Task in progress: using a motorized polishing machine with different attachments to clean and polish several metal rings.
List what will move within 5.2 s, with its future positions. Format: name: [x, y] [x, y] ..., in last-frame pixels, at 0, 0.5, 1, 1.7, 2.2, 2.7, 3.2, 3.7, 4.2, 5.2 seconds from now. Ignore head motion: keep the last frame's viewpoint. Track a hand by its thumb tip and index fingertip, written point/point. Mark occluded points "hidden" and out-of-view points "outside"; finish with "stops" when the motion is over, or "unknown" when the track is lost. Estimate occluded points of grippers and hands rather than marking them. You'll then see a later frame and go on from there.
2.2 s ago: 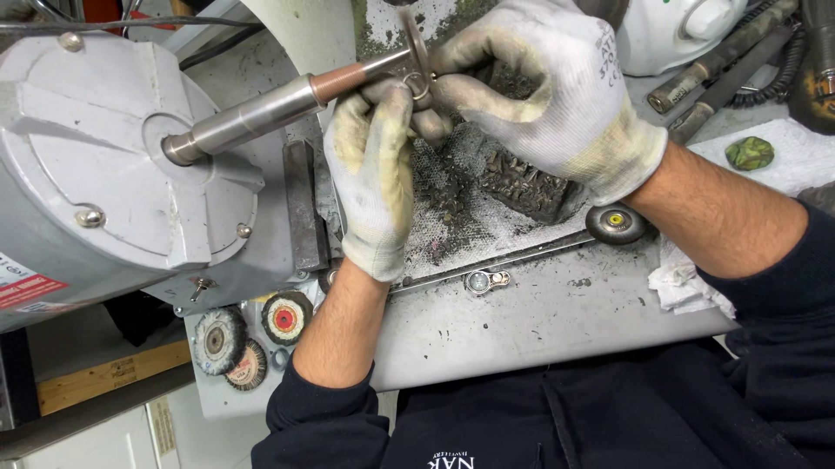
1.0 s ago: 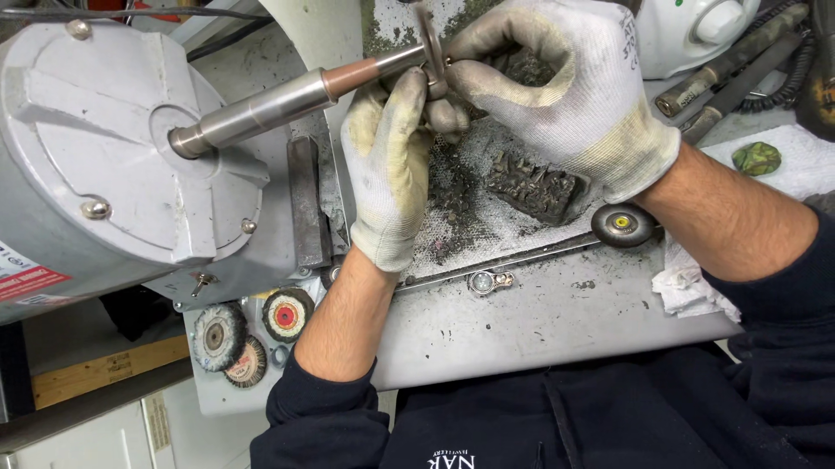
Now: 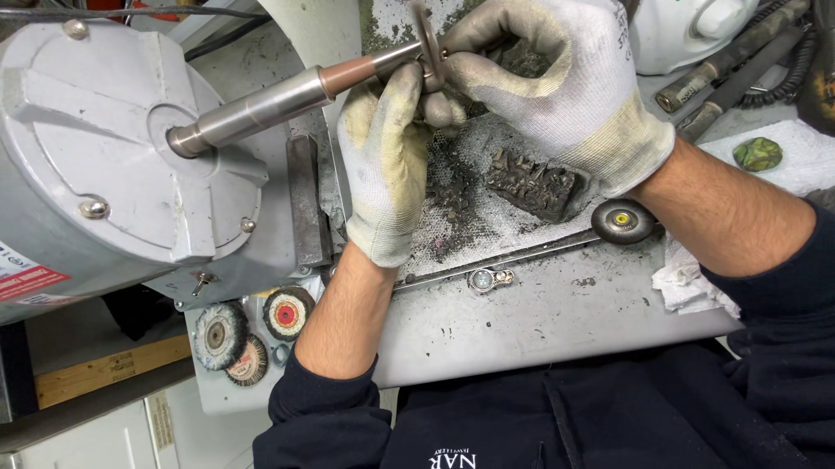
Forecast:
metal ring with prong setting: [429, 74] [432, 75] [438, 110] [435, 87] [434, 77] [434, 76] [448, 87] [457, 102] [472, 111] [470, 114]
left hand: [408, 67]/[433, 72] [411, 74]/[437, 78] [426, 115]/[429, 124] [415, 93]/[435, 89] [415, 75]/[448, 83] [414, 76]/[435, 81] [439, 92]/[442, 99] [456, 107]/[456, 122] [476, 123]/[472, 125] [475, 129]/[467, 136]
right hand: [449, 54]/[448, 52] [455, 57]/[456, 55] [456, 111]/[460, 89] [450, 77]/[471, 69] [450, 58]/[453, 55] [455, 63]/[462, 52] [462, 84]/[464, 61] [471, 85]/[466, 65] [477, 97]/[468, 71] [473, 102]/[465, 79]

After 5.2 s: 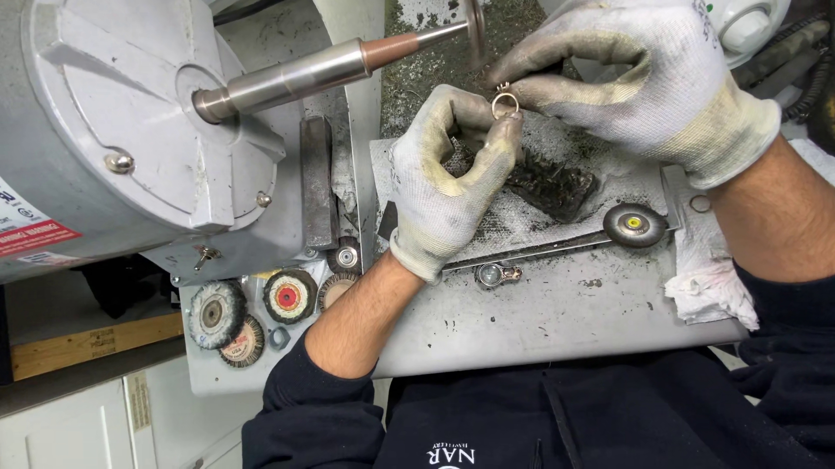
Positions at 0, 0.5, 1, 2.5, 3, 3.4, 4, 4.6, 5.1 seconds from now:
metal ring with prong setting: [505, 106] [493, 103] [479, 69] [484, 92] [492, 106] [497, 113] [513, 105] [514, 101] [500, 137]
left hand: [509, 120]/[500, 127] [502, 110]/[485, 134] [492, 78]/[482, 100] [499, 105]/[482, 120] [499, 124]/[483, 131] [502, 127]/[487, 135] [508, 124]/[502, 115] [519, 119]/[516, 126] [498, 153]/[493, 160]
right hand: [509, 93]/[502, 70] [503, 89]/[495, 75] [496, 52]/[495, 75] [497, 76]/[487, 76] [492, 93]/[482, 80] [498, 101]/[487, 82] [535, 100]/[514, 76] outside/[582, 12] outside/[600, 123]

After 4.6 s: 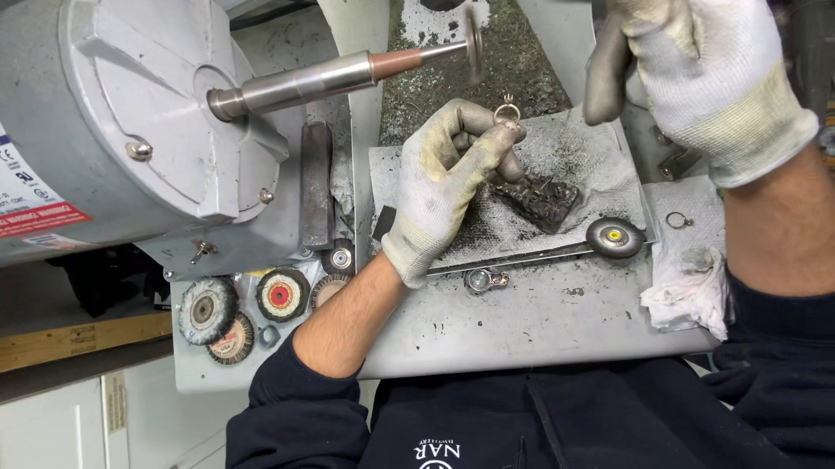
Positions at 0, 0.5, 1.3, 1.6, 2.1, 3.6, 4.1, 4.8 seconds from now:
metal ring with prong setting: [508, 115] [498, 144] [506, 169] [508, 168] [505, 173] [545, 309] [537, 301] [537, 301]
left hand: [512, 130]/[508, 137] [491, 162]/[487, 168] [477, 184]/[495, 185] [492, 191]/[493, 177] [492, 188]/[492, 166] [206, 259]/[189, 287] [213, 265]/[210, 282] [371, 85]/[345, 59]
right hand: outside/[569, 40] [585, 22]/[583, 137] [496, 181]/[497, 161] [504, 179]/[508, 166] [508, 181]/[510, 170] [550, 342]/[543, 317] [556, 340]/[535, 311] [551, 335]/[546, 307]

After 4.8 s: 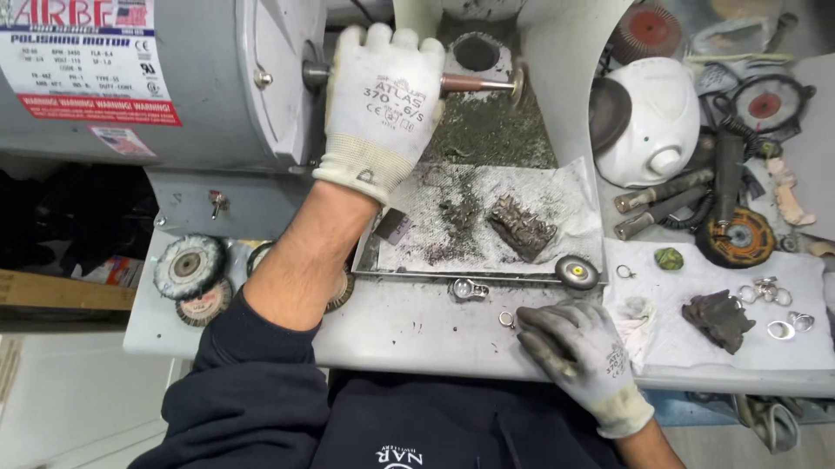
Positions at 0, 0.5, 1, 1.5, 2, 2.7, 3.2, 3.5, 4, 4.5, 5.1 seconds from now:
small brush wheel with yellow hub: [518, 85] [518, 85] [514, 85] [520, 88] [522, 185] [397, 251] stops
larger dark polishing wheel with yellow hub: [577, 272] [577, 272] [577, 272] [577, 272] [577, 272] [577, 266] [555, 102] [529, 76] [525, 77] [519, 77] [525, 85]
left hand: [432, 91]/[422, 64] [437, 90]/[422, 73] [433, 68]/[421, 76] [500, 149]/[497, 125] [529, 133]/[549, 117] [408, 179]/[413, 168] [436, 157]/[440, 139] [473, 92]/[493, 91] [482, 76]/[501, 86] [504, 122]/[511, 121] [455, 28]/[422, 88]
right hand: [523, 336]/[523, 311] [559, 309]/[550, 279] [493, 19]/[489, 101] [548, 61]/[525, 41] [763, 27]/[713, 35] [582, 297]/[576, 250] [575, 110]/[565, 93] [535, 85]/[534, 62] [537, 91]/[542, 67] [527, 86]/[540, 60] [509, 120]/[527, 44]

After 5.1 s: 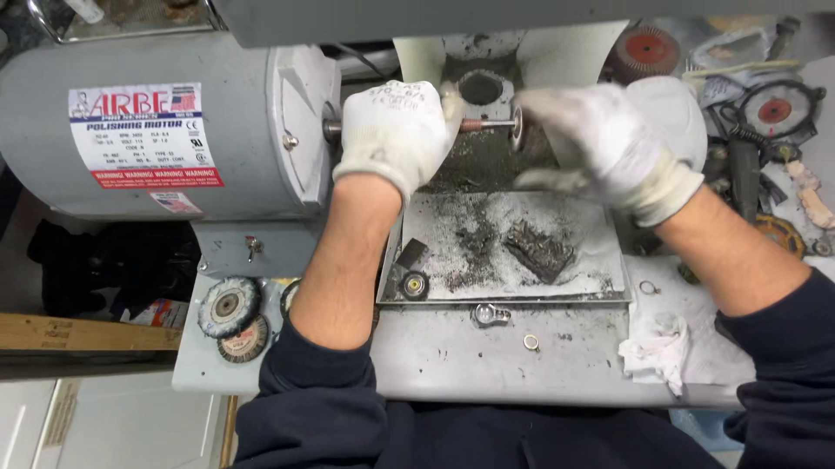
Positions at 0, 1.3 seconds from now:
right hand: [506, 156]/[515, 91] [486, 113]/[503, 103]

